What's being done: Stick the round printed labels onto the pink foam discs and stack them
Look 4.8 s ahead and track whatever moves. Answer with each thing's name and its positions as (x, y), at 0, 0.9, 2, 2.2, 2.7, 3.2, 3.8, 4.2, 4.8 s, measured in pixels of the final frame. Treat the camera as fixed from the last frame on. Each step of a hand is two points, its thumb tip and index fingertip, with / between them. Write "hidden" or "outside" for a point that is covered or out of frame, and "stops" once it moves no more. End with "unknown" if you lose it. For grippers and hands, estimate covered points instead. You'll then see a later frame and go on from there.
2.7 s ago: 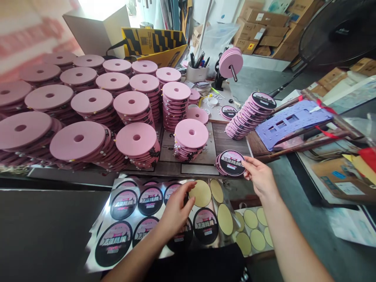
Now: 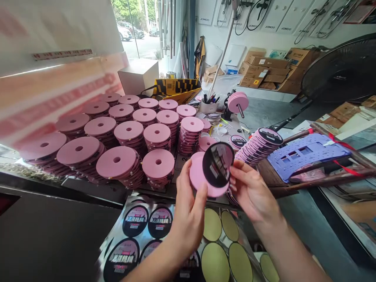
pink foam disc: (207, 175) (206, 218) (205, 219) (205, 219) (204, 214) (247, 190) stops
round black and pink label: (218, 164) (207, 219) (206, 220) (205, 219) (206, 214) (247, 190) stops
round black and pink label: (189, 221) (189, 221) (189, 221) (189, 221) (189, 221) (189, 221) (189, 221) (217, 226) (214, 228)
left hand: (201, 181)/(190, 160) (201, 242)/(198, 196) (201, 237)/(197, 198) (201, 238)/(196, 196) (205, 231)/(202, 199) (187, 232)/(198, 218) (212, 239)/(217, 220) (209, 229)/(215, 212) (204, 219)/(209, 207)
right hand: (225, 167)/(228, 162) (221, 213)/(221, 209) (220, 214)/(220, 210) (219, 213)/(220, 209) (215, 207)/(216, 195) (255, 184)/(252, 180) (220, 225)/(221, 213) (222, 222)/(221, 217) (221, 239)/(215, 238)

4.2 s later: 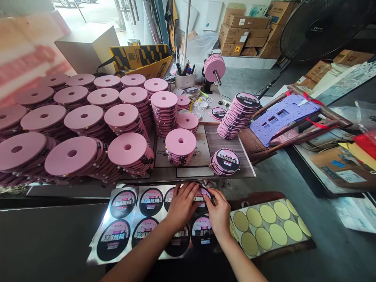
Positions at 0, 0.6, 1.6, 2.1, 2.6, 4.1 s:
pink foam disc: (180, 141) (180, 141) (180, 181) (182, 189) (182, 189) (229, 158)
round black and pink label: (200, 199) (197, 201) (178, 182) (181, 190) (180, 191) (229, 158)
glossy label backing sheet: (188, 219) (187, 219) (177, 224) (177, 224) (177, 224) (189, 215)
left hand: (196, 202)/(200, 186) (189, 196)/(193, 183) (172, 191)/(165, 168) (176, 207)/(170, 174) (177, 205)/(169, 175) (194, 223)/(200, 195)
right hand: (207, 194)/(206, 190) (206, 209)/(201, 209) (194, 171)/(196, 165) (195, 182)/(198, 176) (195, 183)/(198, 178) (241, 161)/(241, 158)

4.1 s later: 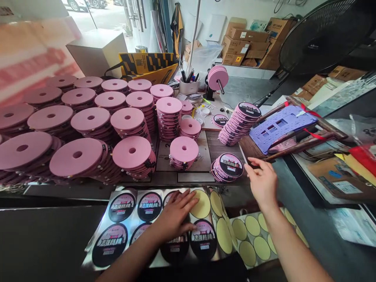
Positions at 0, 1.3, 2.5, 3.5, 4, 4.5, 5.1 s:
pink foam disc: (184, 148) (184, 148) (187, 169) (187, 193) (190, 198) stops
round black and pink label: (203, 240) (206, 243) (185, 158) (192, 191) (191, 198) stops
glossy label backing sheet: (189, 222) (189, 230) (183, 227) stops
left hand: (194, 230)/(201, 201) (207, 233)/(211, 216) (191, 181)/(183, 160) (181, 193)/(179, 174) (180, 218)/(182, 177) (184, 216)/(181, 177) (184, 217)/(181, 177)
right hand: (242, 169)/(243, 166) (215, 235)/(209, 236) (193, 159)/(194, 153) (203, 185)/(203, 178) (201, 190)/(202, 184) stops

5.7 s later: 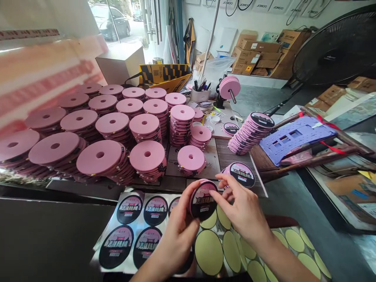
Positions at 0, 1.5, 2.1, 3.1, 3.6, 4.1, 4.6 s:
pink foam disc: (203, 200) (247, 173) stops
round black and pink label: (203, 201) (247, 173) stops
round black and pink label: (176, 208) (176, 208) (176, 208) (176, 208) (176, 208) (205, 215) (208, 215)
left hand: (203, 216)/(200, 184) (202, 215)/(207, 198) (197, 216)/(202, 199) (206, 214)/(208, 198) (205, 215)/(208, 198) (195, 205)/(198, 201) (201, 207)/(205, 202)
right hand: (212, 193)/(212, 184) (215, 211)/(211, 205) (211, 211)/(209, 206) (213, 208)/(211, 202) (214, 212)/(211, 204) (206, 206)/(204, 198) (207, 207)/(204, 202)

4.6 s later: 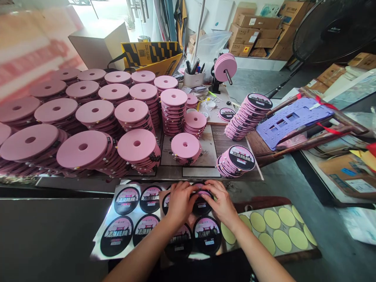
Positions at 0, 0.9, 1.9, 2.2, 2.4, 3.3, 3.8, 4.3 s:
pink foam disc: (185, 144) (185, 144) (185, 144) (185, 144) (185, 144) (188, 181) (192, 186) (192, 186)
round black and pink label: (201, 202) (205, 202) (202, 202) (200, 199) (198, 196) (188, 182) (192, 186) (192, 186)
glossy label backing sheet: (193, 219) (195, 220) (192, 221) (180, 221) (178, 218) stops
left hand: (197, 195)/(200, 189) (201, 197)/(203, 194) (195, 190)/(202, 188) (185, 187)/(192, 185) (178, 193)/(187, 187) (180, 192)/(172, 167) (184, 205)/(180, 170) (186, 200)/(179, 171)
right hand: (203, 193)/(200, 189) (207, 195)/(208, 194) (208, 192)/(201, 192) (210, 214)/(199, 219) (215, 182)/(211, 183) (196, 173)/(197, 169) (199, 175)/(201, 172) (199, 176)/(201, 172)

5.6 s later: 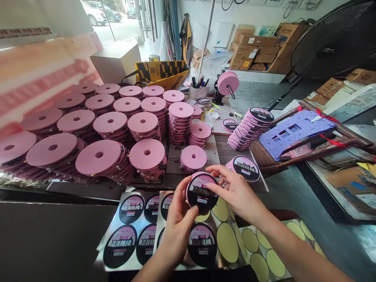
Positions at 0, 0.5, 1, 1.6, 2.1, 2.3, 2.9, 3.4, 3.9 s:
pink foam disc: (202, 192) (244, 163) stops
round black and pink label: (203, 193) (244, 163) stops
round black and pink label: (202, 245) (202, 245) (202, 245) (202, 245) (207, 234) (207, 232) (204, 234) (201, 238) hidden
left hand: (200, 201)/(191, 177) (210, 235)/(216, 211) (206, 229)/(210, 204) (205, 237)/(207, 207) (206, 223)/(208, 213) (205, 220)/(208, 213) (204, 220)/(207, 213) (203, 223)/(207, 213) (195, 214)/(204, 211)
right hand: (208, 183)/(205, 172) (250, 153)/(251, 149) (231, 202)/(227, 203) (208, 229)/(209, 211) (210, 218)/(209, 216) (212, 217)/(208, 216) (209, 216)/(206, 218) (210, 221)/(205, 219) (214, 255)/(205, 262)

